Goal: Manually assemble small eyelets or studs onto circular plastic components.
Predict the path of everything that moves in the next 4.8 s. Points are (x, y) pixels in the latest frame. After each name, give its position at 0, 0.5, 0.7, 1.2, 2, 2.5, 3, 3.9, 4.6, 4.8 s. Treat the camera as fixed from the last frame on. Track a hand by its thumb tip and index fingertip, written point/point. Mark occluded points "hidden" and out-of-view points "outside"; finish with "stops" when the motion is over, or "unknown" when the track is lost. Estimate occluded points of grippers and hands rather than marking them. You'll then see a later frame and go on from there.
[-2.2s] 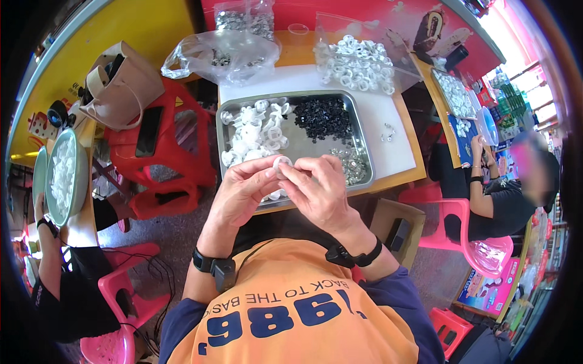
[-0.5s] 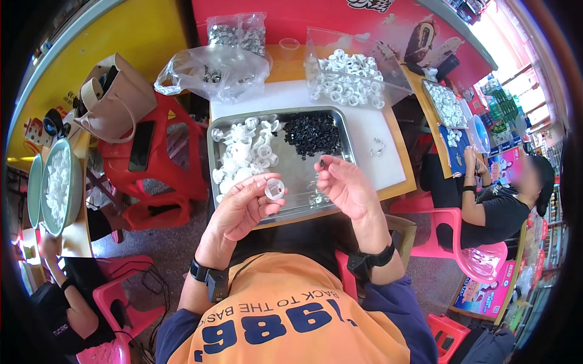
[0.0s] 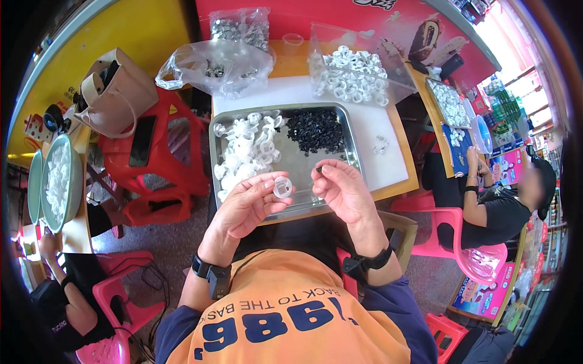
white round plastic cap: (282, 187) (284, 190) (283, 194) (286, 197) (290, 193) (289, 188) (293, 186) (298, 182) (381, 60) hidden
small black insert: (319, 169) (306, 179) (290, 189) (289, 191) (291, 186) hidden hidden hidden hidden hidden
left hand: (267, 178)/(282, 171) (270, 182)/(283, 179) (269, 185)/(282, 182) (272, 188)/(285, 184) (278, 184)/(288, 182) (284, 187)/(285, 181) (285, 187)/(287, 178) (288, 194)/(289, 183) (254, 177)/(262, 174) (246, 173)/(253, 172)
right hand: (327, 166)/(317, 162) (311, 181)/(305, 174) (298, 190)/(298, 183) (297, 194)/(299, 189) (297, 191)/(297, 180) (293, 189)/(297, 184) (297, 187)/(303, 184) (302, 189)/(308, 185) (388, 70)/(386, 66) (325, 119)/(324, 110)

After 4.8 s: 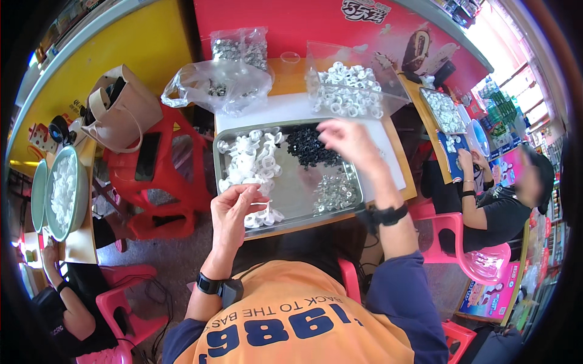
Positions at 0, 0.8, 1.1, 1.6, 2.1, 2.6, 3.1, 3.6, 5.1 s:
white round plastic cap: hidden hidden (279, 203) (273, 201) (282, 202) (285, 197) (290, 200) (287, 198) (292, 194)
small silver metal eyelet: hidden hidden hidden hidden (328, 183) (319, 190) (318, 186) (318, 191) (292, 195)
left hand: (249, 187)/(256, 186) (286, 210)/(290, 193) (272, 200)/(276, 190) (262, 189)/(273, 188) (269, 190)/(281, 192) (272, 190)/(284, 187) (283, 194)/(293, 189) (278, 191)/(290, 188) (282, 195)/(289, 187)
right hand: (323, 134)/(321, 126) (291, 202)/(284, 202) (321, 185)/(315, 183) (327, 174)/(326, 171) (332, 184)/(330, 183) (325, 190)/(318, 188) (328, 185)/(320, 184) (326, 191)/(318, 183) (298, 204)/(296, 197)

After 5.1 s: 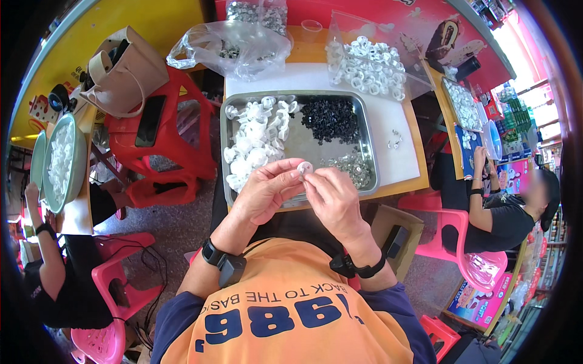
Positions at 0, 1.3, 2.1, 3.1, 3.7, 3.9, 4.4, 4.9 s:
white round plastic cap: (304, 169) (308, 178) (307, 175) (302, 179) (308, 181) (308, 182) (310, 186) (317, 188)
left hand: (293, 169)/(301, 161) (295, 174)/(307, 169) (295, 173)/(306, 166) (293, 176)/(300, 172) (297, 177)/(305, 176) (300, 176)/(307, 176) (303, 181)/(308, 179) (308, 188)/(314, 180)
right hand: (309, 181)/(308, 174) (311, 189)/(308, 177) (310, 186)/(310, 172) (310, 191)/(310, 184) (314, 194)/(312, 188) (314, 194)/(314, 189) (315, 198)/(316, 193) (320, 198)/(316, 187)

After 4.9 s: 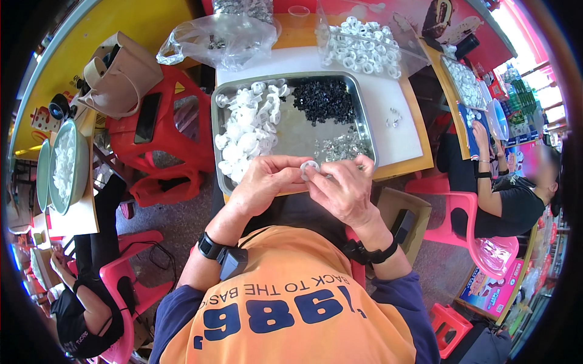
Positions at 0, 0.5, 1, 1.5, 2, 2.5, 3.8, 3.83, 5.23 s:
white round plastic cap: (310, 169) (304, 166) (299, 163) (294, 160) (292, 158) (293, 162) (298, 167) stops
small black insert: hidden hidden hidden (354, 126) (354, 131) (336, 145) (329, 146) (329, 147) (304, 165)
right hand: (314, 180)/(307, 167) (309, 178)/(308, 166) (350, 136)/(348, 127) (358, 128)/(357, 126) (355, 131)/(357, 128) (340, 150)/(336, 138) (337, 149)/(331, 142) (337, 150)/(329, 141) (307, 166)/(310, 160)

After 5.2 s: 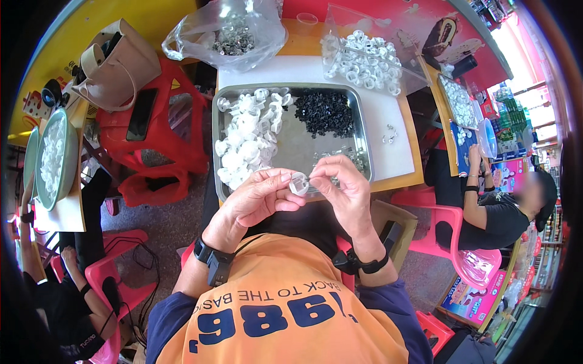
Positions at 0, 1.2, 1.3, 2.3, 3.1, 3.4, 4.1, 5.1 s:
white round plastic cap: (299, 184) (299, 193) (299, 193) (299, 190) (299, 193) (299, 194) (294, 204) (287, 208)
small black insert: (308, 179) (299, 183) (298, 183) (298, 180) (299, 188) hidden hidden hidden
left hand: (284, 171)/(300, 176) (288, 177)/(300, 188) (288, 177)/(299, 188) (286, 175)/(298, 185) (290, 183)/(304, 182) (293, 198)/(294, 189) (285, 210)/(285, 206) (275, 205)/(281, 192)
right hand: (310, 180)/(314, 174) (304, 184)/(308, 180) (303, 185)/(308, 181) (306, 183)/(310, 180) (304, 190)/(305, 183) (304, 196)/(307, 193) (301, 210)/(310, 211) (298, 207)/(303, 203)

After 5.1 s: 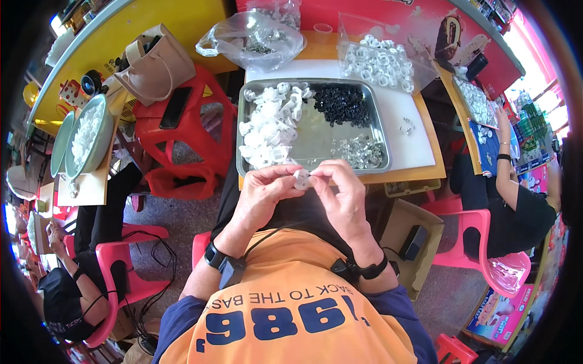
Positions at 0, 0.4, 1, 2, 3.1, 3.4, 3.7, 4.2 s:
white round plastic cap: (302, 179) (303, 178) (307, 181) (304, 180) (309, 173) (312, 169) stops
left hand: (291, 176)/(297, 166) (290, 176)/(298, 166) (297, 179)/(304, 171) (295, 178)/(303, 169) (298, 180)/(300, 174) (304, 178)/(302, 171) (301, 181)/(303, 175) (302, 185)/(304, 178)

